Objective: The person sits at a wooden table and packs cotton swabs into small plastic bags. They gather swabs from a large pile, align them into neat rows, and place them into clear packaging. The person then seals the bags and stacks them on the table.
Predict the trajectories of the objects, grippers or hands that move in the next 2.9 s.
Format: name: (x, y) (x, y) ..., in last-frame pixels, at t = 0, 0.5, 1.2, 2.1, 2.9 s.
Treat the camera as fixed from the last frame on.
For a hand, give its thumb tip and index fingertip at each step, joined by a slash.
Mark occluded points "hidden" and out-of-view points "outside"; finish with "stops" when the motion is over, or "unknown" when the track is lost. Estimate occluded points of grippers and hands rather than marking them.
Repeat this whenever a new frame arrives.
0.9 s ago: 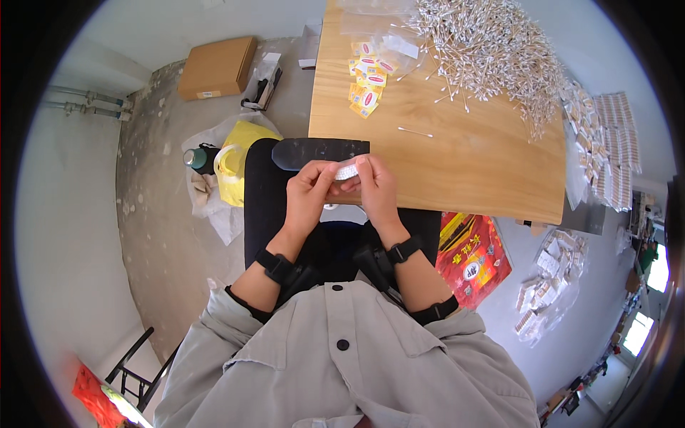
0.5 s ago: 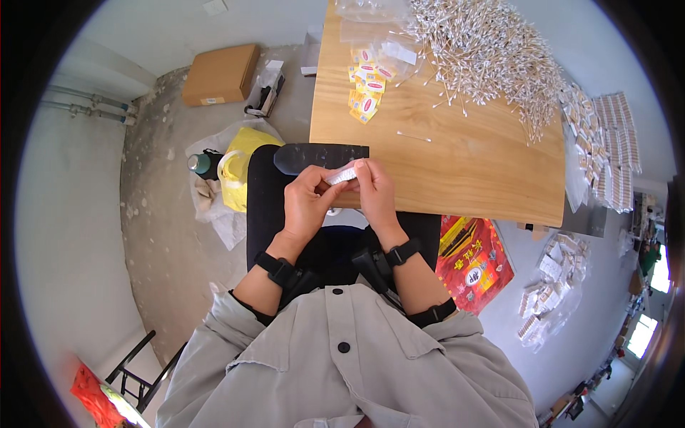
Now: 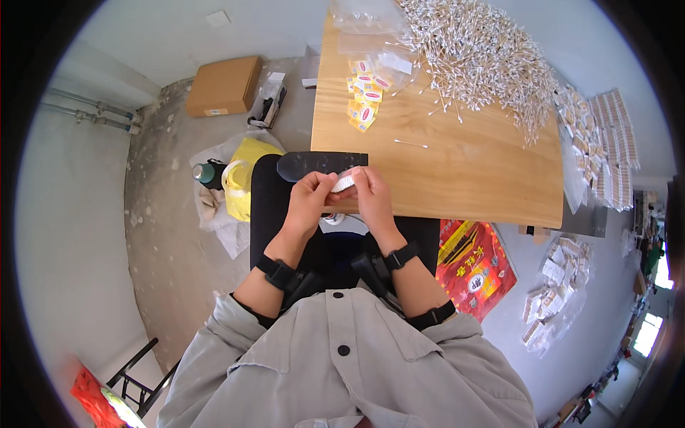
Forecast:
left hand: (334, 176)/(334, 182) (342, 193)/(341, 179) stops
right hand: (354, 170)/(345, 179) (359, 169)/(354, 171) (351, 194)/(349, 185) (353, 193)/(353, 182) (345, 191)/(347, 186)

